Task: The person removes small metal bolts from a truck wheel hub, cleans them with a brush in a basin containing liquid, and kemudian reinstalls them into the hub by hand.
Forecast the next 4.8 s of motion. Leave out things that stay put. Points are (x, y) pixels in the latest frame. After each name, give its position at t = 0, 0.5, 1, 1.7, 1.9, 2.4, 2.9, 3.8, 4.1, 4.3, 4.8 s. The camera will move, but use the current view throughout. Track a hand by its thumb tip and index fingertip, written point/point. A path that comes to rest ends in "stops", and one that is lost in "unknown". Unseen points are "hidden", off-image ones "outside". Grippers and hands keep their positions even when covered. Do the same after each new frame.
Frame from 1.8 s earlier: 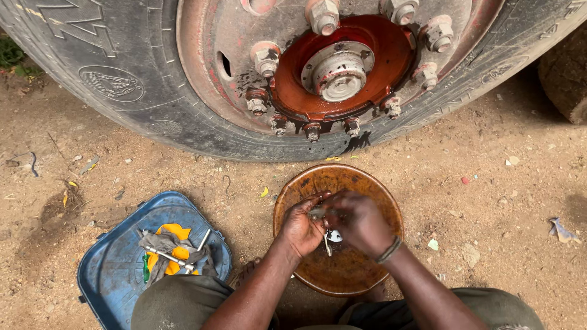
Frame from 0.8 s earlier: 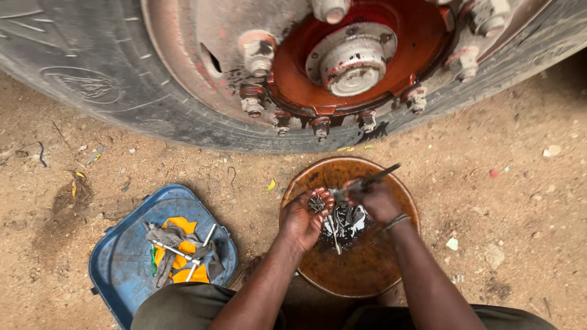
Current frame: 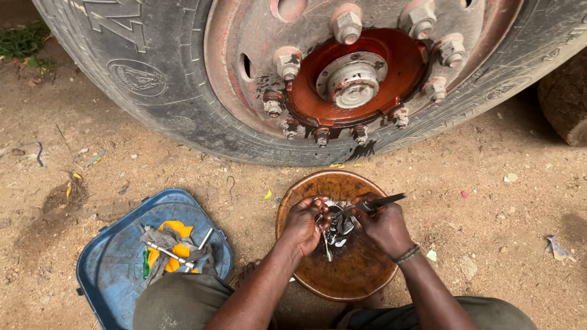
black-handled brush: (371, 204) (345, 249) stops
handful of small metal bolts: (320, 216) (323, 215) (322, 211) (329, 213) (324, 216) (326, 213) (323, 213) (310, 202) (309, 201) (309, 199) (311, 194)
left hand: (319, 202)/(326, 199) (325, 201)/(329, 197) (319, 194)/(327, 195) (326, 190)/(330, 197) (322, 197)/(327, 197) (316, 194)/(336, 197) (315, 197)/(330, 197) (299, 185)/(314, 186) (297, 184)/(314, 185) (296, 183)/(314, 182) (294, 175)/(317, 172)
right hand: (358, 211)/(355, 206) (363, 244)/(370, 249) (353, 245)/(360, 247) (353, 223)/(352, 218) (359, 210)/(355, 204) (349, 214)/(345, 207) (338, 210)/(336, 203) (347, 130)/(349, 127) (347, 130)/(349, 128) (349, 135)/(351, 131) (326, 194)/(323, 187)

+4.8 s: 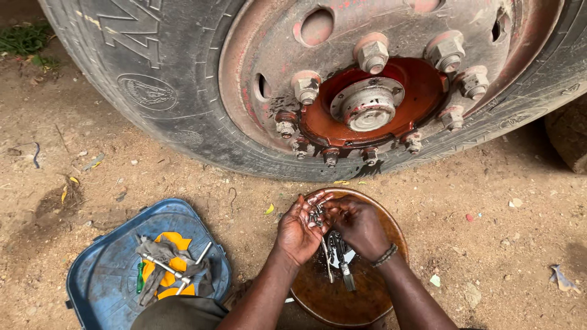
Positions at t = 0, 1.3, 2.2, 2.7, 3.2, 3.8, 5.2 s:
left hand: (300, 194)/(324, 192) (313, 204)/(322, 194) (318, 209)/(324, 198) (321, 211)/(322, 204) (320, 215)/(319, 209) (314, 209)/(318, 209) (298, 195)/(317, 191)
right hand: (332, 215)/(328, 208) (335, 218)/(333, 212) (328, 224)/(327, 216) (330, 225)/(331, 218) (331, 224)/(330, 216) (360, 179)/(359, 186) (325, 225)/(323, 212)

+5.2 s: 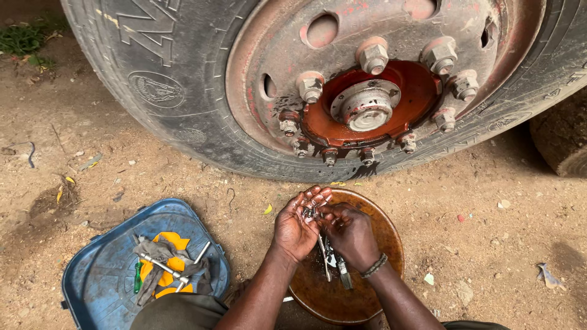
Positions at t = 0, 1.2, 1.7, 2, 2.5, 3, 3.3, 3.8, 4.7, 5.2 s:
left hand: (299, 193)/(317, 189) (293, 188)/(309, 183) (291, 184)/(311, 179) (293, 185)/(316, 181) (289, 185)/(312, 179) (288, 184)/(309, 180) stops
right hand: (325, 222)/(323, 209) (330, 147)/(330, 145) (327, 192)/(324, 191) (314, 212)/(313, 203) (321, 210)/(320, 204) (325, 154)/(325, 155) (326, 147)/(327, 147) (322, 155)/(327, 147) (353, 166)/(354, 165) (370, 156)/(369, 156)

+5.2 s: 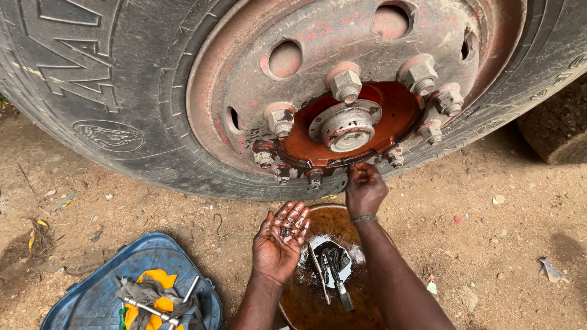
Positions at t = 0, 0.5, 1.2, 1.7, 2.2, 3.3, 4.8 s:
right hand: (358, 166)/(356, 167) (350, 162)/(352, 163) (312, 230)/(309, 228) (299, 236)/(300, 227) (299, 237)/(298, 226) (362, 160)/(366, 155) (360, 164)/(365, 154)

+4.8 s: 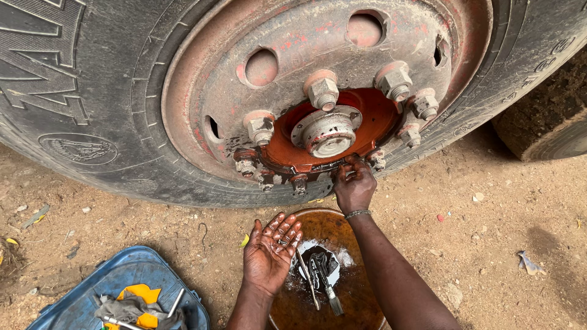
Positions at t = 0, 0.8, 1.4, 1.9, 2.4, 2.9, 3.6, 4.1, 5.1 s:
round brown basin: (325, 280) (325, 280) (325, 280) (325, 280) (325, 280) (325, 280) (325, 280) (325, 280) (319, 268)
thin pale stick: (307, 280) (307, 280) (307, 280) (307, 280) (307, 280) (307, 280) (307, 280) (307, 280) (319, 237)
left hand: (256, 221)/(284, 216) (257, 222)/(284, 218) (256, 221)/(283, 217) (256, 220)/(284, 216) (252, 221)/(287, 212) (251, 221)/(282, 215) (248, 223)/(277, 217) (245, 226)/(266, 220) (256, 288)/(252, 282)
right hand: (343, 168)/(348, 159) (383, 146)/(384, 150) (373, 150)/(378, 153) (370, 155)/(380, 152) (296, 241)/(291, 237) (299, 213)/(296, 207) (292, 173)/(293, 167) (329, 238)/(337, 235) (325, 261)/(325, 256)

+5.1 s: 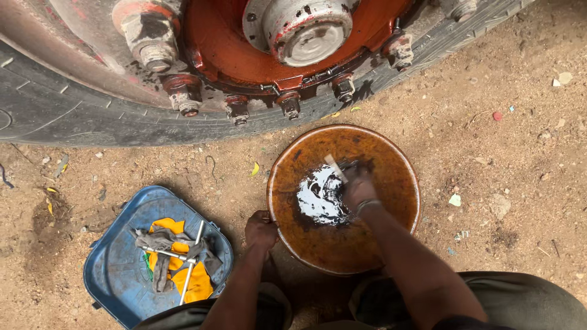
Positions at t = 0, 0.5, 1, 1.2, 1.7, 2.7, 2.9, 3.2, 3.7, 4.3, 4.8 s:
grey rag: (160, 244) (160, 244) (160, 244) (160, 244) (160, 244) (160, 244) (160, 244) (160, 244) (151, 240) (140, 233) (162, 202)
thin pale stick: (336, 169) (347, 168) (358, 167) (337, 182) (320, 211) (320, 211) (320, 211) (320, 211) (320, 211) (320, 211) hidden
black oily cloth: (343, 194) (344, 195) (358, 183) (349, 185) (354, 183) (322, 192) (331, 198) (338, 210) (334, 204) stops
left hand: (276, 223)/(272, 216) (277, 217)/(272, 210) (276, 218)/(273, 210) (276, 217)/(273, 210) (277, 215)/(272, 209) (89, 274)/(73, 244) (54, 297)/(47, 288) (129, 286)/(122, 285) (131, 262)/(133, 258) (116, 239)/(120, 239) (101, 270)/(129, 214)
right hand: (351, 191)/(351, 185) (356, 205)/(349, 200) (374, 176)/(375, 179) (348, 191)/(348, 188) (370, 167)/(374, 170) (341, 178)/(350, 159) (350, 190)/(358, 174) (363, 195)/(373, 185) (360, 205)/(369, 194) (347, 213)/(351, 199) (141, 262)/(92, 233)

